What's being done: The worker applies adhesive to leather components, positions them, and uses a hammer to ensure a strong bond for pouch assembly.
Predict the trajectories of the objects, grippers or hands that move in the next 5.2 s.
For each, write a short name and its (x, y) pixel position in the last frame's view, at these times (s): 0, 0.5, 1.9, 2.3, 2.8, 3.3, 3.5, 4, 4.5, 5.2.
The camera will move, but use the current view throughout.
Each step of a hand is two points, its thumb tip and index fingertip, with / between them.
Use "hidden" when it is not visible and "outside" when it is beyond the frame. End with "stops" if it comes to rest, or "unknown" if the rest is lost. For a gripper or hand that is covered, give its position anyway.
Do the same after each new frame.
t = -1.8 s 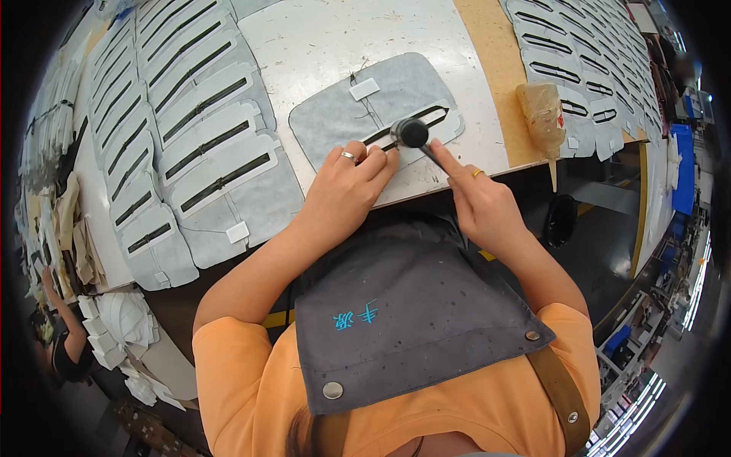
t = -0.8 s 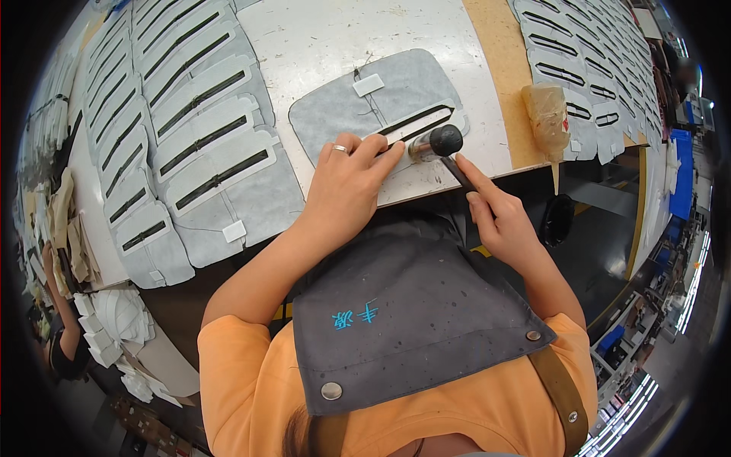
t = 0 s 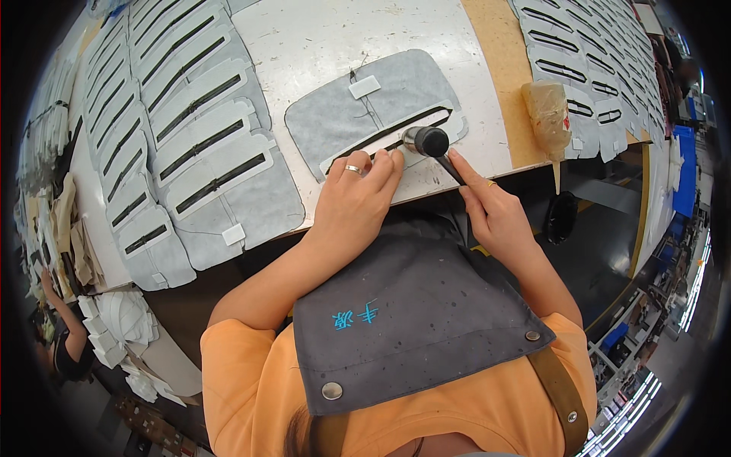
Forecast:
mallet with black handle: (449, 168) (452, 169) (444, 157) (485, 98) stops
translucent glue squeeze bottle: (548, 118) (548, 118) (548, 118) (548, 118) (539, 124) (572, 124) (570, 128) (561, 138) (556, 141) (568, 117)
left hand: (379, 185)/(395, 154) (364, 181)/(395, 154) (370, 186)/(380, 169) (323, 160)/(323, 150) (356, 127)/(360, 111) (413, 141)/(414, 126) (412, 142)/(411, 137) (414, 140)/(410, 137) unknown
right hand: (463, 195)/(452, 153) (464, 193)/(455, 151) (459, 185)/(444, 144) (537, 91)/(541, 68) (523, 105)/(529, 90) (583, 121)/(550, 86) (573, 131)/(558, 92) (556, 140)/(547, 107) (540, 142)/(547, 107) (584, 116)/(546, 84)

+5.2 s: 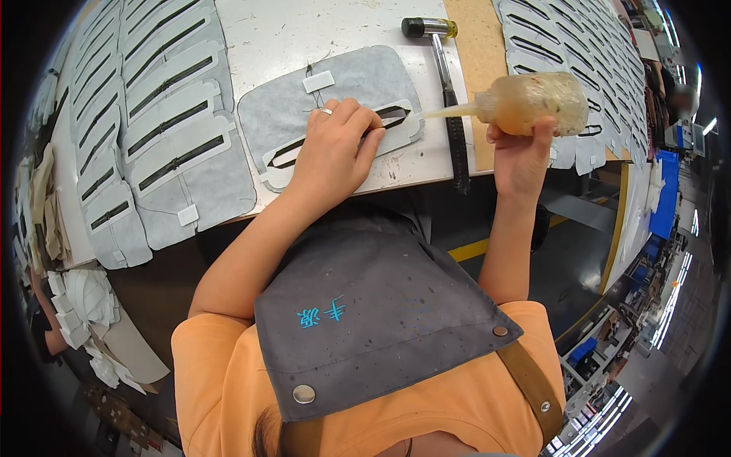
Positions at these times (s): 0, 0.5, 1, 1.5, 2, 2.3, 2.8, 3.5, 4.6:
translucent glue squeeze bottle: (530, 105) (499, 92) (541, 102) (597, 134) (501, 92) (501, 107) (491, 105) (510, 134) (560, 125)
grey slotted leather panel: (330, 113) (330, 113) (330, 113) (335, 109) (322, 145) stops
left hand: (378, 134)/(374, 132) (378, 135)/(373, 131) (378, 132)/(373, 129) (304, 87)/(293, 67) (346, 230)/(353, 236) (361, 135)/(363, 123) stops
right hand: (558, 120)/(522, 87) (479, 112)/(507, 78) (538, 123)/(557, 84) (625, 161)/(588, 107) (510, 109)/(491, 79) (496, 120)/(498, 92) (465, 128)/(490, 90) (505, 148)/(507, 115) (593, 146)/(550, 100)

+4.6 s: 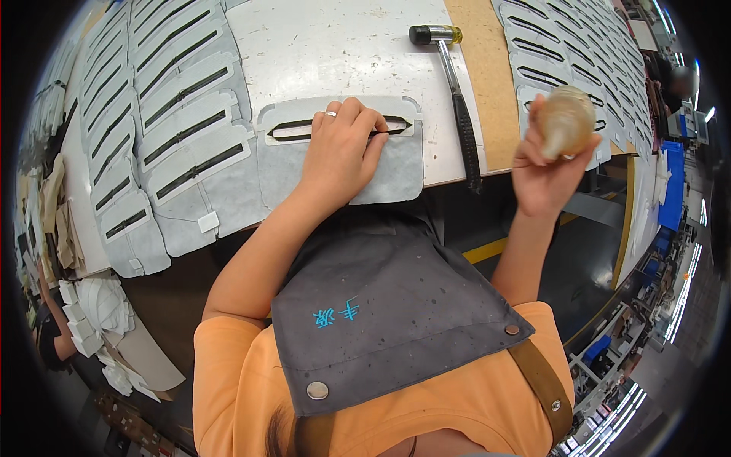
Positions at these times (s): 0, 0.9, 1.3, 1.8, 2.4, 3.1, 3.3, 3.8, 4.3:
translucent glue squeeze bottle: (564, 122) (525, 120) stops
grey slotted leather panel: (339, 151) outside outside stops
grey slotted leather panel: hidden outside outside outside outside (362, 151) stops
left hand: (379, 139)/(377, 132) (367, 80)/(367, 56) (388, 90)/(395, 73) (389, 95)/(395, 80) (384, 97)/(389, 86) (393, 141)/(398, 120) (394, 142)/(402, 121) (394, 143)/(406, 115) (390, 133)/(408, 106)
right hand: (597, 141)/(554, 99) outside outside outside outside (416, 100)/(415, 84) (415, 107)/(411, 86) (434, 136)/(425, 120) (437, 147)/(423, 125)

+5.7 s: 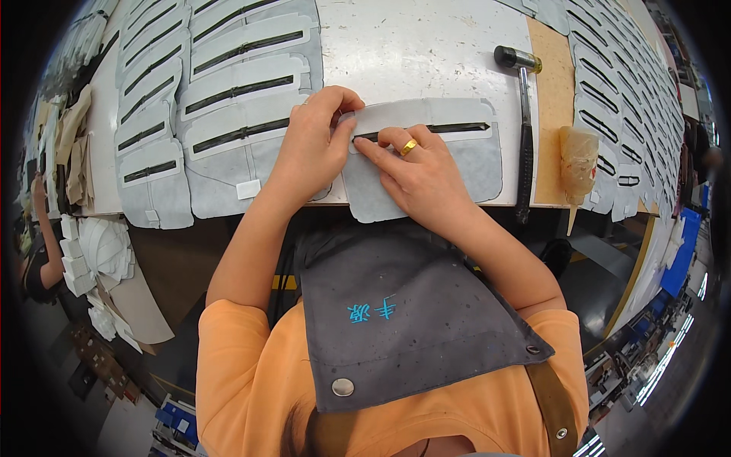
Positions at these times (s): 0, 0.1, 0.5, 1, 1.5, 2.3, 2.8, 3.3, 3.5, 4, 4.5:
grey slotted leather panel: (423, 155) (423, 155) (423, 155) (419, 157) (427, 150) (434, 145) stops
left hand: (350, 122)/(354, 106) (350, 121)/(354, 105) (349, 116)/(354, 100) (407, 144)/(412, 127) (433, 158)/(449, 128) (434, 136)/(461, 123) (420, 132)/(443, 120) (414, 141)/(438, 128) (396, 133)/(411, 119) (389, 142)/(409, 131) (392, 143)/(417, 130)
right hand: (387, 168)/(363, 146) (387, 168)/(359, 145) (388, 167)/(356, 145) (434, 105)/(424, 81) (445, 75)/(445, 60) (481, 136)/(480, 122) (468, 142)/(461, 119) (457, 142)/(458, 118) (437, 142)/(436, 121) (440, 151)/(426, 137) (450, 150)/(440, 127)

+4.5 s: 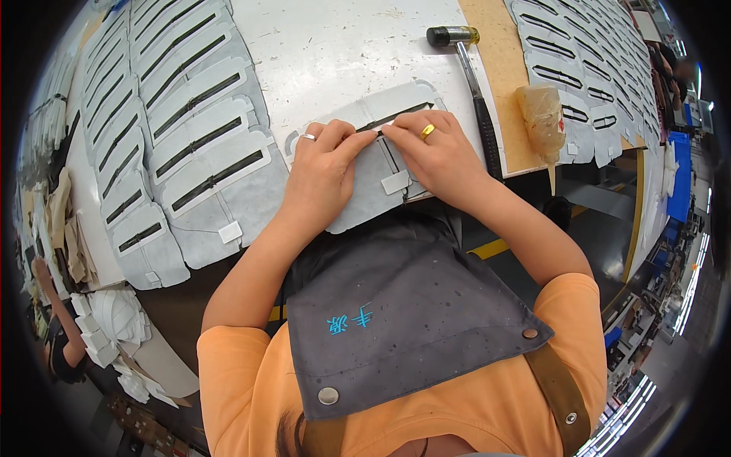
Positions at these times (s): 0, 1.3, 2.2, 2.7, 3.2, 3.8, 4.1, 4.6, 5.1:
mallet with black handle: (477, 97) (477, 97) (440, 151) (474, 83) (470, 59) stops
grey slotted leather panel: (369, 152) (369, 152) (369, 152) (395, 145) (357, 102) (356, 100) (354, 109) stops
left hand: (351, 155)/(371, 136) (306, 192)/(314, 173) (346, 197)/(368, 174) (356, 120)/(351, 101) (398, 178)/(396, 189) (385, 123)/(400, 111) (385, 131)/(408, 116) (367, 139)/(387, 128) (342, 144)/(351, 131)
right hand: (408, 145)/(392, 127) (367, 171)/(337, 165) (458, 174)/(435, 128) (471, 110)/(469, 69) (438, 126)/(438, 108) (429, 120)/(425, 108) (425, 126)/(425, 110) (418, 133)/(407, 118) (384, 141)/(383, 122)

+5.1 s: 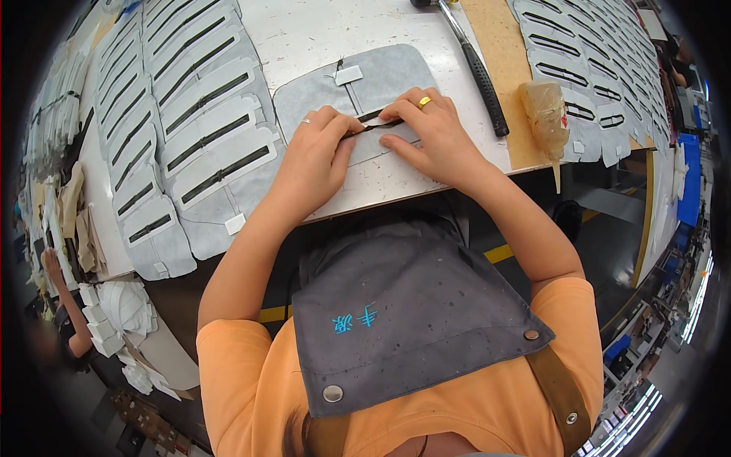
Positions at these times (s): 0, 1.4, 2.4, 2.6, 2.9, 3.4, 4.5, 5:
left hand: (348, 141)/(356, 129) (385, 130)/(383, 127) (370, 144)/(385, 128) (357, 146)/(365, 131) (353, 147)/(367, 136) (354, 150)/(360, 139) (352, 156)/(369, 140) (351, 158)/(373, 140)
right hand: (389, 138)/(388, 120) (416, 135)/(413, 117) (417, 140)/(413, 117) (393, 148)/(391, 127) (389, 146)/(380, 132) (388, 144)/(380, 138) (397, 150)/(389, 130) (440, 142)/(434, 123)

